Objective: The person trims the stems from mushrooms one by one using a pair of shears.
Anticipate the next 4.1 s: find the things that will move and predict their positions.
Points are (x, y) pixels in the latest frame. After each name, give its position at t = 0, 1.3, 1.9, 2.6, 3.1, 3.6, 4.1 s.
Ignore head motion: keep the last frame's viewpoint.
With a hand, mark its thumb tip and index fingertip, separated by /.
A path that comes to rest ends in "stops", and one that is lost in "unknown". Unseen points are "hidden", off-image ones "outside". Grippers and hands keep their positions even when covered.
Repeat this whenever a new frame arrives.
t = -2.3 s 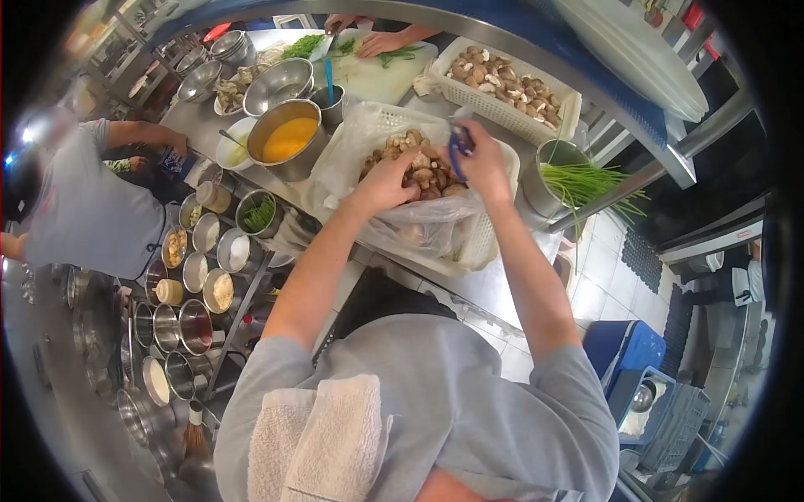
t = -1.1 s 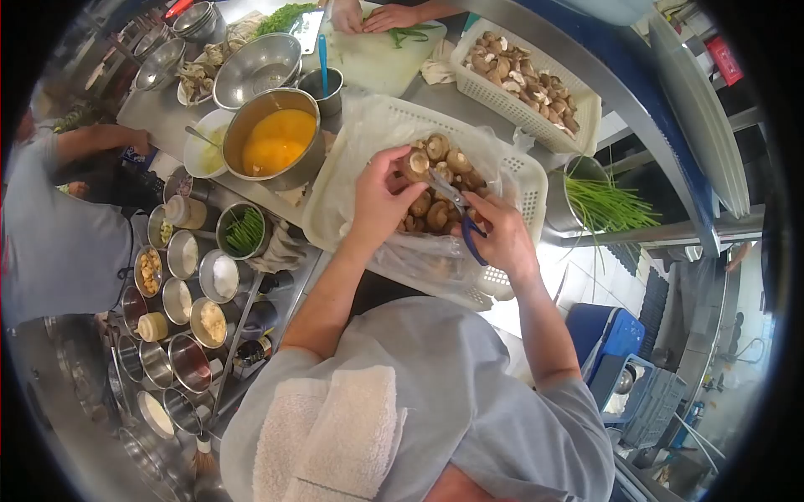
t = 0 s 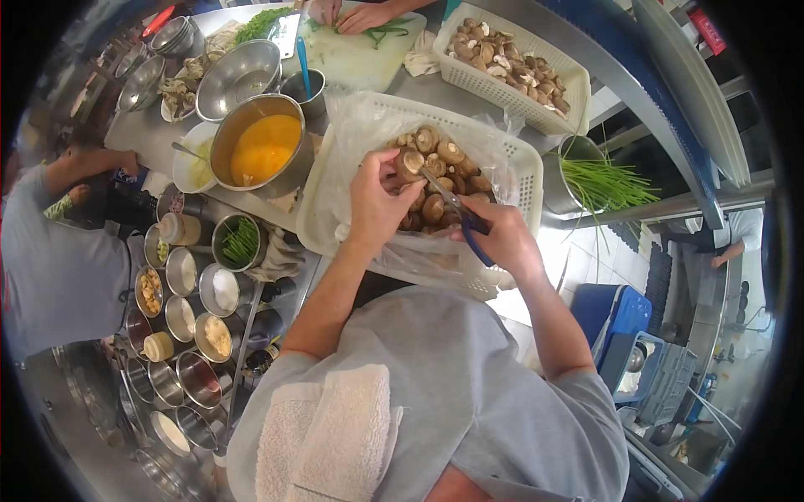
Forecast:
blue-handled shears: (457, 207) (482, 212) (471, 208) (469, 214) (475, 237) (478, 240) (526, 213)
brown shiitake mushroom: (410, 163) (408, 168) (436, 152) (432, 159) (442, 195) (443, 204) (480, 102)
left hand: (419, 182)/(397, 153) (398, 169)/(404, 155) (427, 163)/(421, 148) (422, 164)/(419, 143) (427, 216)/(453, 181) (431, 222)/(458, 184) (482, 103)/(484, 88)
right hand: (457, 238)/(465, 199) (473, 238)/(477, 206) (463, 237)/(464, 195) (459, 238)/(455, 215) (466, 266)/(456, 232) (470, 273)/(462, 224) (525, 238)/(506, 204)

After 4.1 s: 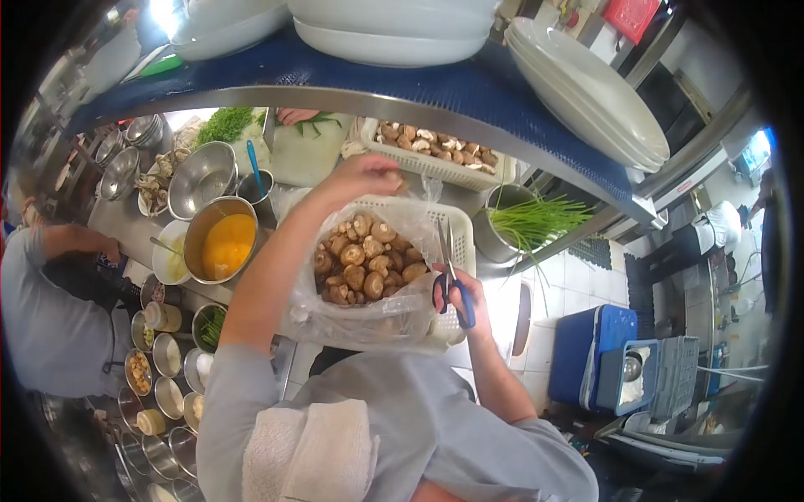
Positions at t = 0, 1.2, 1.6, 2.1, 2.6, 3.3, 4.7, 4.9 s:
blue-handled shears: (450, 272) (439, 281) (438, 284) (415, 295) (408, 290) (407, 294) (413, 293) (418, 292)
left hand: (396, 184)/(400, 169) (384, 247)/(379, 230) (371, 255)/(373, 239) (359, 273)/(344, 230) (371, 279)/(357, 247) (371, 282)/(355, 254) (368, 275)/(361, 247) (357, 263)/(358, 238)
right hand: (448, 295)/(434, 268) (431, 306)/(431, 277) (428, 309)/(430, 279) (411, 322)/(411, 283) (413, 319)/(414, 280) (406, 317)/(408, 287) (415, 314)/(420, 288) (423, 320)/(428, 291)

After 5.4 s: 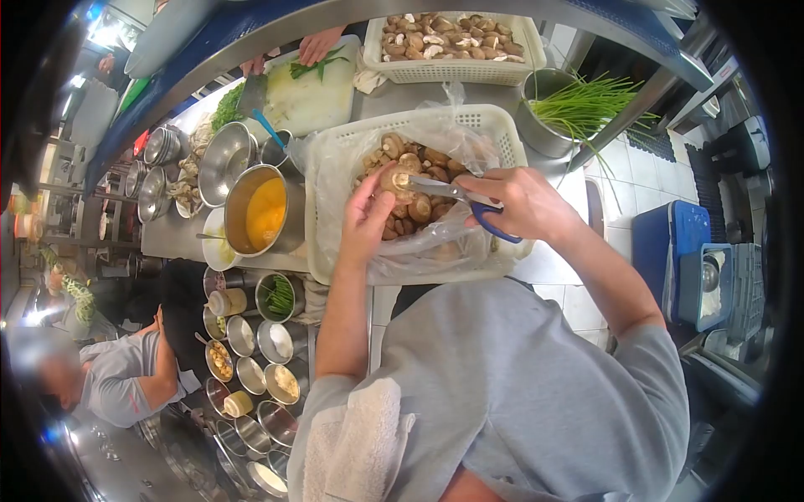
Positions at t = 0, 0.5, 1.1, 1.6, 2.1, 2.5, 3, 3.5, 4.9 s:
blue-handled shears: (460, 193) (461, 200) (456, 198) (441, 201) (444, 206) (451, 215) (457, 217) (456, 217) (486, 191)
brown shiitake mushroom: (398, 182) (405, 187) (369, 163) (384, 160) (386, 168) (389, 181) (396, 184) (394, 188) hidden
left hand: (394, 192)/(394, 164) (397, 195)/(398, 167) (367, 179)/(352, 157) (386, 186)/(363, 154) (385, 192)/(367, 157) (383, 198)/(374, 163) (391, 206)/(401, 174) (390, 211)/(400, 174) (411, 40)/(409, 37)
right hand: (479, 220)/(467, 183) (470, 230)/(464, 191) (454, 236)/(452, 188) (443, 229)/(430, 195) (440, 232)/(433, 205) (446, 245)/(443, 219) (457, 248)/(446, 218) (454, 247)/(444, 222) (480, 225)/(481, 190)

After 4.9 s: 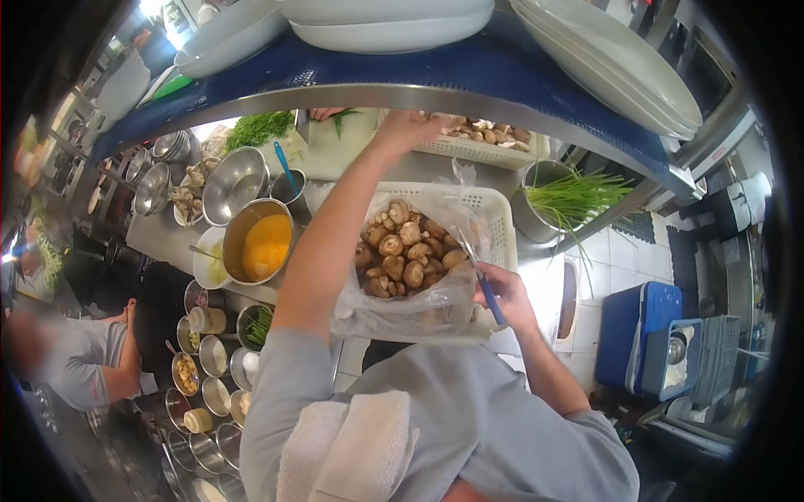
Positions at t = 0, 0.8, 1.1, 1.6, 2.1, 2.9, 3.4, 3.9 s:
blue-handled shears: (477, 269) (479, 273) (477, 283) (474, 286) (467, 285) (474, 274) (442, 260) (441, 264)
left hand: (442, 121)/(438, 116) (405, 214)/(407, 208) (385, 225)/(376, 217) (383, 257)/(373, 243) (360, 254)/(355, 233) (369, 268)/(351, 237) (382, 272)/(369, 245) (387, 277)/(370, 245)
right hand: (468, 298)/(472, 267) (471, 302)/(475, 267) (466, 306)/(471, 274) (469, 309)/(471, 277) (467, 312)/(472, 281) (463, 286)/(455, 267) (454, 274)/(446, 251) (449, 278)/(445, 254)

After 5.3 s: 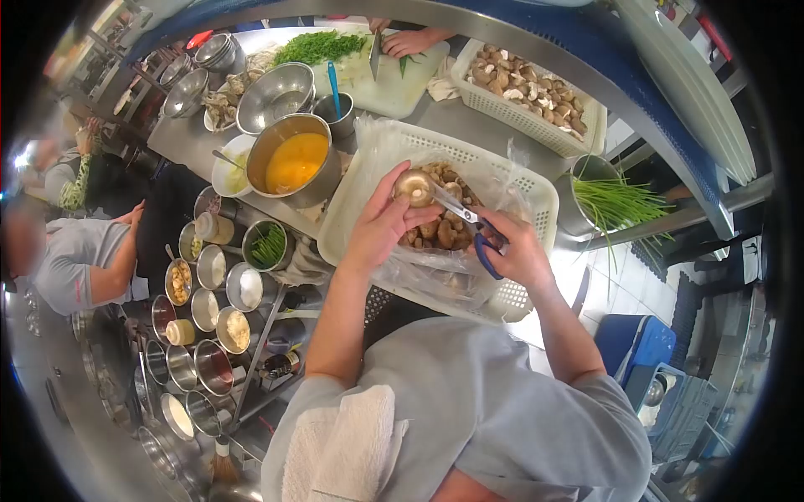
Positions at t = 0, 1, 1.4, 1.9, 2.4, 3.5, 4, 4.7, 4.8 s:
blue-handled shears: (470, 217) (476, 240) (469, 246) (463, 236) (463, 236) (477, 238) (484, 241) (478, 247) (476, 248)
brown shiitake mushroom: (415, 190) (430, 209) (426, 215) (421, 210) (421, 212) (423, 206) (426, 209) (429, 219) (430, 220)
left hand: (408, 202)/(407, 165) (433, 230)/(433, 187) (430, 229)/(431, 197) (429, 225)/(426, 198) (427, 230)/(422, 197) (428, 223)/(423, 191) (421, 216)/(425, 195) (420, 214)/(436, 204) (419, 214)/(436, 207)
right hand: (482, 247)/(478, 213) (480, 273)/(482, 232) (469, 275)/(473, 237) (463, 268)/(468, 228) (463, 270)/(471, 230) (480, 268)/(483, 233) (490, 270)/(489, 230) (476, 274)/(478, 237) (474, 279)/(477, 241)

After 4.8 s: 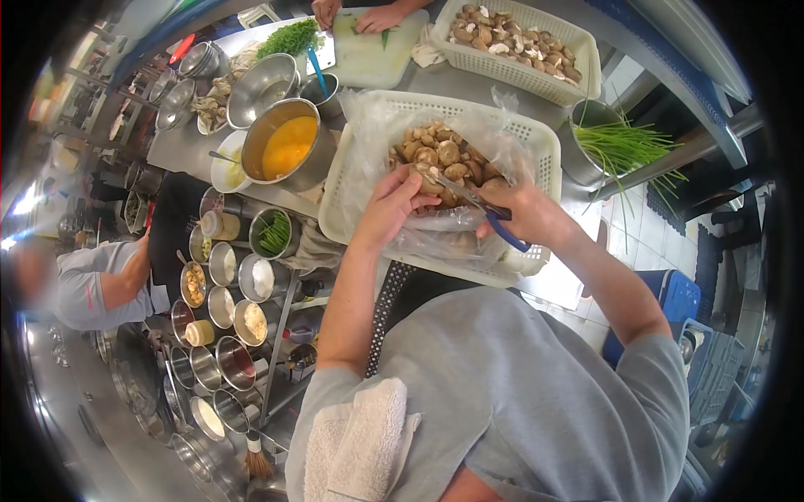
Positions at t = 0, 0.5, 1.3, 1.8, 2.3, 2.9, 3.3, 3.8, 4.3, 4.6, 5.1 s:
brown shiitake mushroom: (426, 179) (424, 177) (418, 174) (417, 174) (419, 177) (422, 176) (429, 189) (431, 193) (411, 154) stops
left hand: (413, 174)/(431, 166) (413, 175)/(430, 159) (396, 163)/(424, 157) (393, 158)/(423, 164) (398, 158)/(423, 160) (419, 184)/(429, 158) (406, 174)/(439, 170) (405, 169)/(443, 180) (408, 162)/(394, 139) (411, 163)/(395, 151) (405, 164)/(393, 153)
right hand: (480, 234)/(478, 194) (476, 214)/(480, 191) (494, 214)/(486, 176) (480, 215)/(473, 180) (477, 220)/(484, 207) (484, 226)/(485, 189) (487, 233)/(481, 192) (483, 237)/(482, 204) (485, 231)/(484, 209) (469, 226)/(467, 207) (456, 227)/(464, 215)

